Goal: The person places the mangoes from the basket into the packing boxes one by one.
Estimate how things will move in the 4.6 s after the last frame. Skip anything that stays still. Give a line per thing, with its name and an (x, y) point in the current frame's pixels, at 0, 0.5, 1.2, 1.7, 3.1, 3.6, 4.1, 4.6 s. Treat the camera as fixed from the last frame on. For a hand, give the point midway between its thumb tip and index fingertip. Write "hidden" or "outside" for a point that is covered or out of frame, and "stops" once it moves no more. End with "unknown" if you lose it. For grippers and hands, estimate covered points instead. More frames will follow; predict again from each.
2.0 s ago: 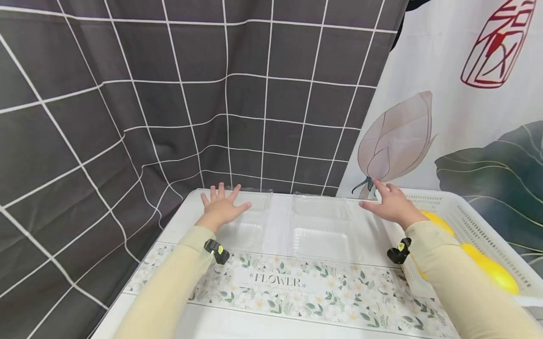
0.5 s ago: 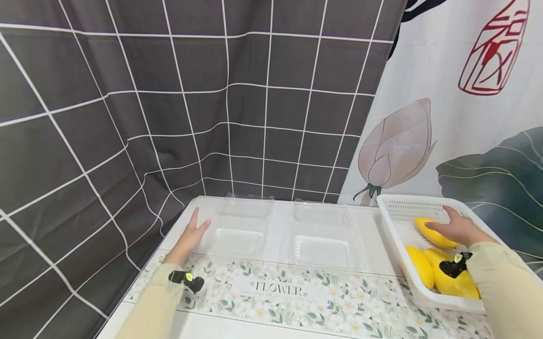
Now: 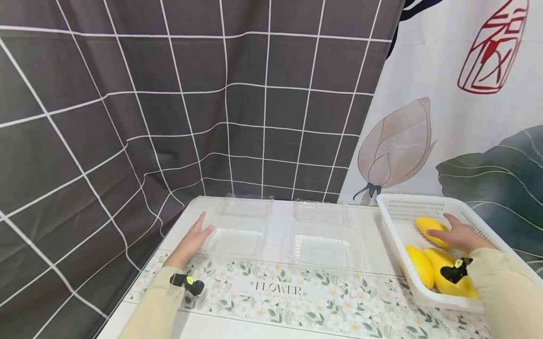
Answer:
small yellow mango: (434, 232) (433, 229) (434, 229) (427, 230) (410, 200) (385, 195) (363, 199) (335, 196)
left hand: (209, 220) (211, 224) (211, 225) (212, 226) (211, 224) (206, 222) (200, 221) (197, 222)
right hand: (445, 224) (440, 231) (437, 231) (431, 233) (414, 203) (391, 199) (370, 203) (341, 200)

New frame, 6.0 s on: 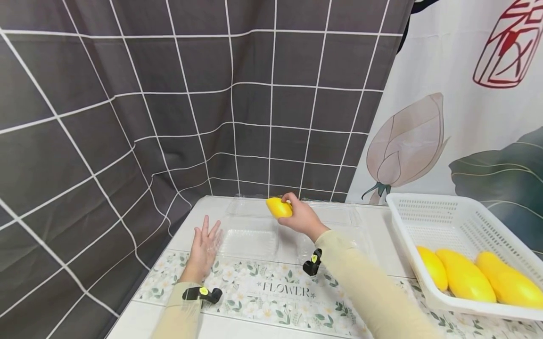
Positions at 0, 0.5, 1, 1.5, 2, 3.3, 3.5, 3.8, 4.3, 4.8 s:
small yellow mango: (279, 208) (256, 220) (245, 231) (239, 236) (236, 241) (235, 244) stops
right hand: (283, 212) (260, 223) (249, 235) (241, 240) (238, 243) (236, 238) (238, 235) (243, 226) (267, 208) (302, 195)

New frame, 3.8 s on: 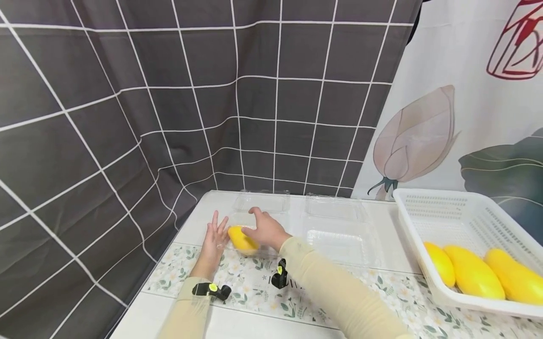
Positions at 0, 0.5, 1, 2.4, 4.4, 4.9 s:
right hand: (248, 221) (272, 203) (307, 190) (399, 189) unknown

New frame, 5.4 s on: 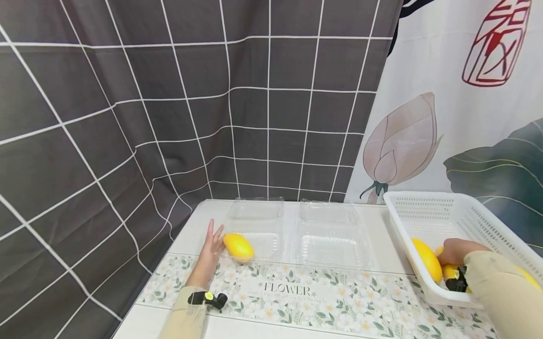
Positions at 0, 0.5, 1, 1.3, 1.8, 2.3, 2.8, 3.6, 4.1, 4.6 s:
large yellow mango: (455, 262) (456, 260) (439, 240) (418, 225) (369, 214) (327, 215) (296, 213) (268, 224) (261, 237) (259, 240)

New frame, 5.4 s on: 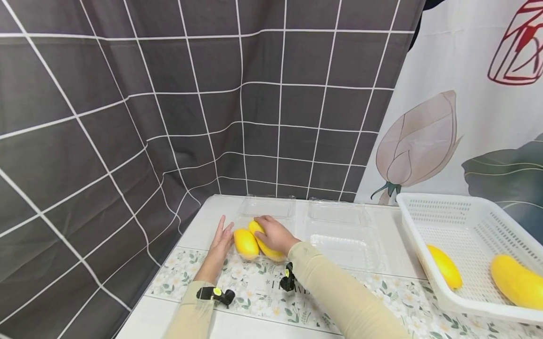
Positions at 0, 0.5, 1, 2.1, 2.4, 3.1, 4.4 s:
right hand: (257, 226) (259, 230) (258, 217) (304, 195) (307, 193) (304, 186) (284, 201)

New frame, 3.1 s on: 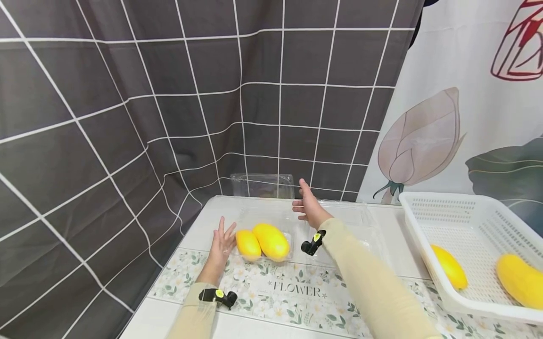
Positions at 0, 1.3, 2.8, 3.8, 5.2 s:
left hand: (222, 224) (222, 223) (233, 213) (238, 232) (230, 238)
right hand: (305, 186) (285, 202) (282, 212) (286, 233) (297, 239)

